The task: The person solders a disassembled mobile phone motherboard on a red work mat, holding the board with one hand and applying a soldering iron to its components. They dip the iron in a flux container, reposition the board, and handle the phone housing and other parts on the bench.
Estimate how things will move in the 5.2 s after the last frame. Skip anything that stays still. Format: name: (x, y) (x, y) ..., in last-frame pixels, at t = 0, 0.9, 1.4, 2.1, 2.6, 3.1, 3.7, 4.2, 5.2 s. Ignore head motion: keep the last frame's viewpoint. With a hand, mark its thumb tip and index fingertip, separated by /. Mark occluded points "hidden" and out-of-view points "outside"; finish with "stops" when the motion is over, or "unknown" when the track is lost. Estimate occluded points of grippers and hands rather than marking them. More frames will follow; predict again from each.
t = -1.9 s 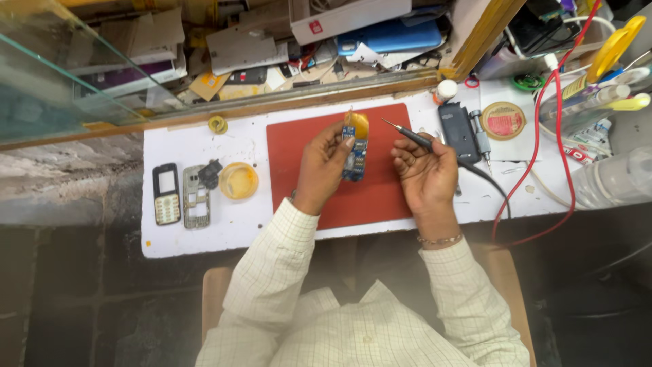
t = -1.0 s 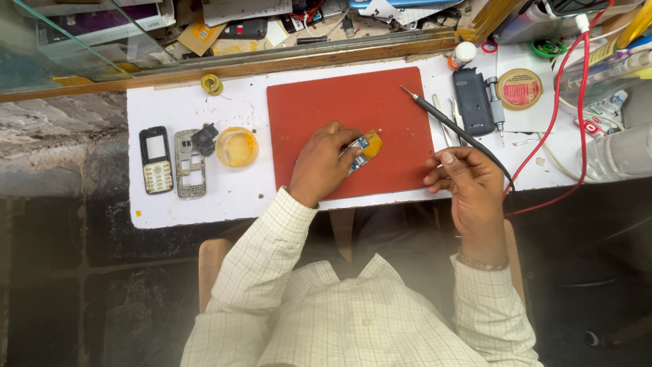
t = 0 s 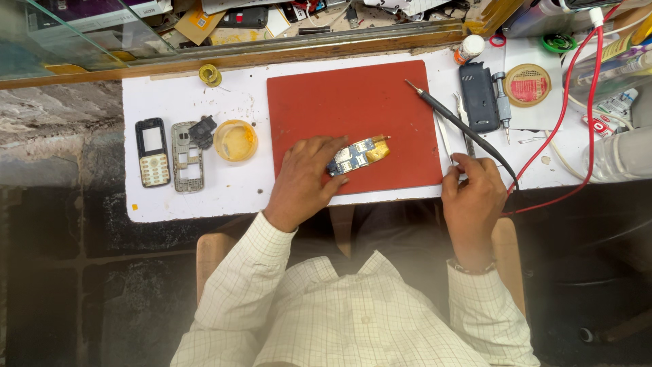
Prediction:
small black oval speaker: hidden (309, 156) (353, 170) (361, 187) (367, 194) (369, 197) (371, 200) (371, 199) (367, 192)
straight silver tweezers: (443, 135) (455, 152) stops
left hand: (344, 181)/(344, 140) (316, 163)/(311, 149) (366, 182)/(361, 163) (375, 196)/(372, 180) (382, 201)/(377, 187) (385, 207)/(379, 191) (387, 208)/(382, 193) (387, 207)/(382, 193) (380, 200)/(376, 187)
right hand: (454, 169)/(456, 157) (391, 179)/(394, 169) (381, 174)/(375, 167) (388, 184)/(385, 183) (395, 190)/(393, 189) (398, 193)/(397, 192) (401, 201)/(398, 196) (402, 201)/(399, 195) (393, 188)/(391, 186)

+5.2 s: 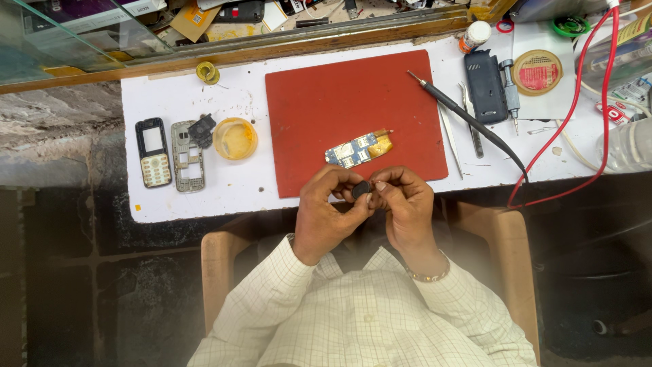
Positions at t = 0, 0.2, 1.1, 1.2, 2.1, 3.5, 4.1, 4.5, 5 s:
blue and gold phone motherboard: (359, 150) (359, 150) (359, 150) (359, 150) (337, 156) (309, 161) stops
small black oval speaker: (361, 189) (361, 189) (334, 170) (313, 153) (297, 141) stops
straight silver tweezers: (450, 142) (450, 142) (450, 142) (450, 142) (429, 152) (403, 210) (256, 201) (213, 188) (220, 183)
round clear tub of orange flux: (235, 139) (235, 139) (235, 139) (235, 139) (235, 139) (205, 143) (211, 161) (205, 158) (203, 158)
left hand: (365, 197)/(360, 183) (365, 197)/(360, 183) (338, 179)/(329, 166) (315, 161)/(305, 149) (320, 174)/(321, 156) (214, 160)/(144, 136) (213, 182)/(141, 153) (203, 176)/(135, 150) (206, 179)/(139, 150)
right hand: (381, 183)/(379, 182) (384, 184)/(380, 181) (379, 186)/(378, 183) (391, 182)/(391, 178) (439, 179)/(439, 162) (392, 235)/(396, 195) (241, 203)/(237, 189) (197, 182)/(187, 173) (206, 184)/(199, 173)

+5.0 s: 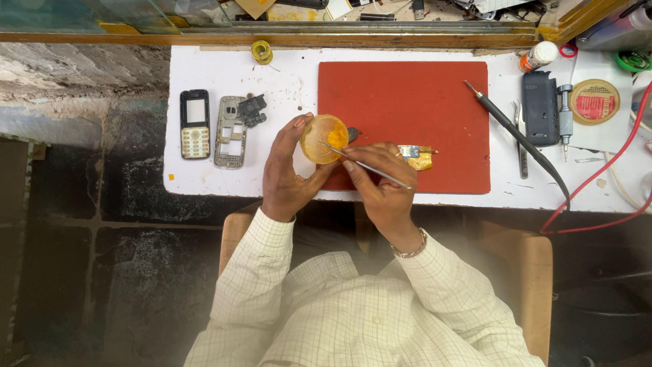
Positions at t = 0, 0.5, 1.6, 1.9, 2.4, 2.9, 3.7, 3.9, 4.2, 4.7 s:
blue and gold phone motherboard: (402, 153) (402, 153) (430, 144) (430, 143) (431, 144) (431, 144) (432, 144) (431, 144) (432, 145) (430, 162)
straight silver tweezers: (365, 166) (432, 162) (490, 179) (485, 179) (483, 179) (479, 179) (476, 180) (474, 180) (476, 182) (496, 191)
round clear tub of orange flux: (325, 139) (301, 120) (290, 119) stops
left hand: (336, 159)/(302, 122) (324, 138)/(276, 104) (444, 163)/(441, 147) (442, 160)/(439, 145) (443, 160)/(439, 145) (442, 161)/(440, 146) (442, 160)/(439, 147) (441, 161)/(438, 146) (440, 162)/(438, 149) (435, 185)/(431, 169)
right hand: (348, 164)/(348, 153) (423, 161)/(426, 150) (484, 165)/(494, 158) (481, 164)/(490, 156) (480, 163)/(489, 156) (476, 163)/(486, 157) (474, 163)/(484, 159) (473, 163)/(481, 158) (477, 166)/(484, 161) (494, 185)/(501, 179)

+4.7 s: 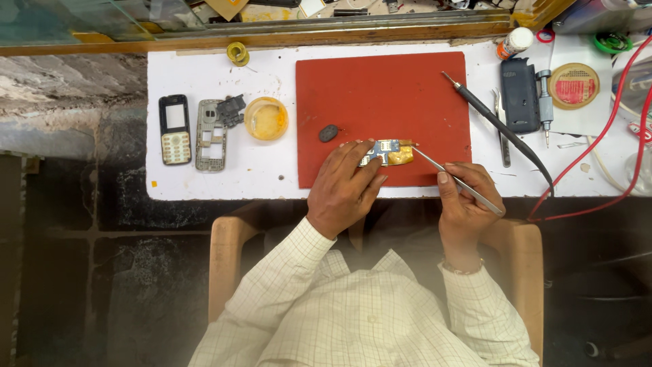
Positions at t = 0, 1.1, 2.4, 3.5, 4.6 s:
blue and gold phone motherboard: (381, 153) (382, 177) (379, 199) (394, 208) (394, 208)
black soldering iron: (492, 118) (492, 118) (492, 118) (471, 347) (534, 313)
straight silver tweezers: (457, 180) (433, 194) (394, 100) stops
small yellow solder wire spool: (237, 53) (237, 53) (237, 53) (237, 53) (272, 170)
left hand: (382, 176)/(376, 159) (381, 230)/(379, 222) (370, 278)/(368, 271) (459, 343)/(466, 329) (280, 179)/(280, 157)
right hand: (443, 173)/(449, 166) (424, 228)/(430, 225) (430, 189)/(427, 176) outside (504, 282)/(508, 265)

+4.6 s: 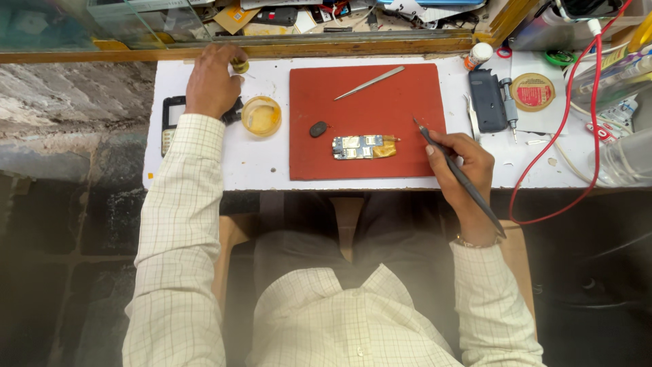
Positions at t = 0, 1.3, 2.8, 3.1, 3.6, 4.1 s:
black soldering iron: (456, 171) (449, 223) (454, 210) (462, 219) (441, 181) (435, 180)
small yellow solder wire spool: (239, 64) (306, 150) (309, 155) (309, 154) (336, 151) (345, 164)
left hand: (247, 75)/(246, 51) (313, 158)/(303, 159) (309, 158)/(297, 155) (309, 158)/(296, 155) (333, 159)/(328, 139) (340, 166)/(337, 145)
right hand: (430, 147)/(433, 133) (441, 209)/(444, 193) (458, 201)/(439, 191) (462, 207)/(447, 196) (437, 174)/(430, 165) (435, 166)/(419, 166)

